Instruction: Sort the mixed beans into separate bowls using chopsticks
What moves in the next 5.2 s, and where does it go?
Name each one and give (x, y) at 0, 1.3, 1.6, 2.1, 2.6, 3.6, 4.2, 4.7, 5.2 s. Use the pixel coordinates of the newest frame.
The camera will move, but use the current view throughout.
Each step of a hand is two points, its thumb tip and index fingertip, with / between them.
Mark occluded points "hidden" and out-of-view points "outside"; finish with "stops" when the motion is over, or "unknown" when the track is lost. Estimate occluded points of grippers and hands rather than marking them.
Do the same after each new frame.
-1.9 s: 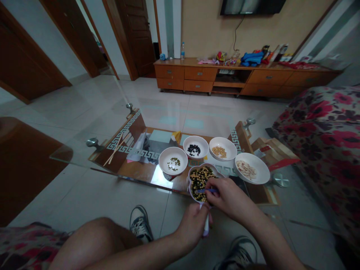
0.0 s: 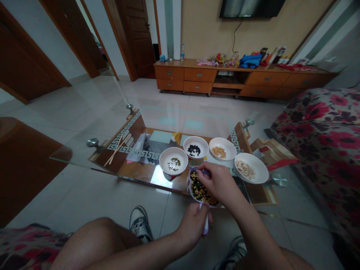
purple tweezers: (201, 170) (204, 186) (203, 187) (204, 188) (203, 188) (204, 173) (199, 168) (210, 176) (211, 183)
right hand: (199, 171)/(197, 173) (206, 187)/(205, 189) (205, 189)/(204, 191) (205, 190)/(205, 193) (204, 190)/(204, 194) (204, 174)/(201, 175) (197, 169)/(195, 169) (210, 177)/(208, 177) (213, 184)/(213, 187)

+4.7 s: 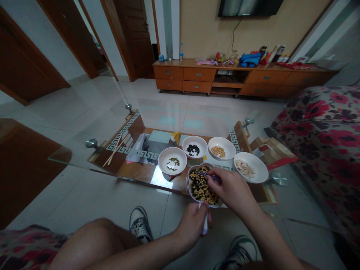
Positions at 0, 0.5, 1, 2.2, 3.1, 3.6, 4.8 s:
purple tweezers: (209, 175) (211, 182) (209, 183) (209, 183) (206, 176) (192, 167) (206, 183)
right hand: (209, 176)/(208, 177) (213, 183)/(212, 187) (211, 185)/(211, 188) (211, 184)/(210, 188) (207, 177)/(205, 180) (192, 168)/(189, 167) (208, 184)/(207, 186)

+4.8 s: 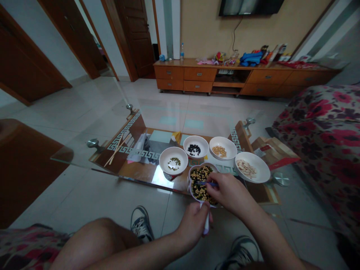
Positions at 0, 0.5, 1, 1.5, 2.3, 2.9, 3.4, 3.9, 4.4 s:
right hand: (209, 184)/(208, 186) (204, 187)/(204, 190) (204, 188)/(205, 192) (206, 189)/(205, 193) (204, 187)/(204, 192) (204, 188)/(204, 193) (206, 187)/(205, 191) (205, 188)/(205, 193) (206, 184)/(205, 189)

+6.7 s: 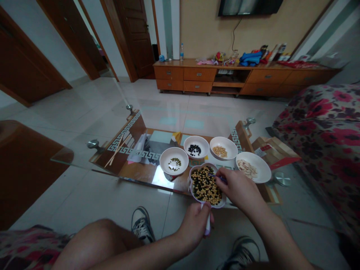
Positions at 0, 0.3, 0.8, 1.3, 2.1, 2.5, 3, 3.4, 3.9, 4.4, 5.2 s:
purple tweezers: (218, 176) (217, 176) (217, 176) (216, 176) (238, 158) (230, 162) (226, 174) (223, 179) (222, 181) (222, 183) (221, 184)
right hand: (218, 177)/(218, 180) (218, 176)/(217, 180) (217, 176)/(217, 180) (216, 175)/(217, 180) (237, 158)/(237, 158) (230, 163)/(230, 165) (226, 174)/(227, 178) (224, 180)/(225, 183) (223, 181)/(224, 185) (222, 183)/(223, 186) (221, 183)/(222, 189)

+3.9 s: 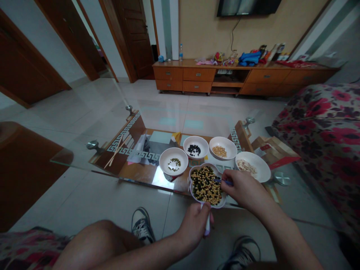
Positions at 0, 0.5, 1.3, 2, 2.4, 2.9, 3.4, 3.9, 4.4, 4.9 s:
purple tweezers: (222, 181) (222, 183) (221, 184) (220, 183) (220, 183) (220, 179) (208, 170) (234, 153) (228, 162) (219, 177)
right hand: (223, 181)/(224, 185) (222, 183)/(223, 186) (221, 183)/(222, 189) (219, 184)/(221, 187) (219, 184)/(221, 187) (219, 180)/(219, 183) (208, 171)/(206, 173) (233, 154)/(233, 155) (227, 161)/(226, 163) (219, 178)/(219, 180)

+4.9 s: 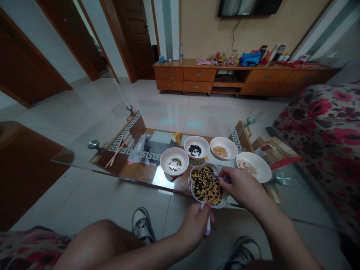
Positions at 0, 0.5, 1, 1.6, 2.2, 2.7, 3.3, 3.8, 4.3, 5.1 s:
purple tweezers: (220, 177) (218, 179) (216, 186) (210, 190) (205, 191) (205, 192) (199, 172) (205, 168) (210, 191) (206, 194)
right hand: (220, 178)/(219, 180) (217, 179)/(217, 183) (217, 187)/(217, 191) (211, 190)/(211, 194) (208, 193)/(209, 199) (209, 194)/(208, 199) (197, 173)/(195, 173) (205, 169)/(202, 170) (213, 192)/(212, 196) (210, 196)/(208, 199)

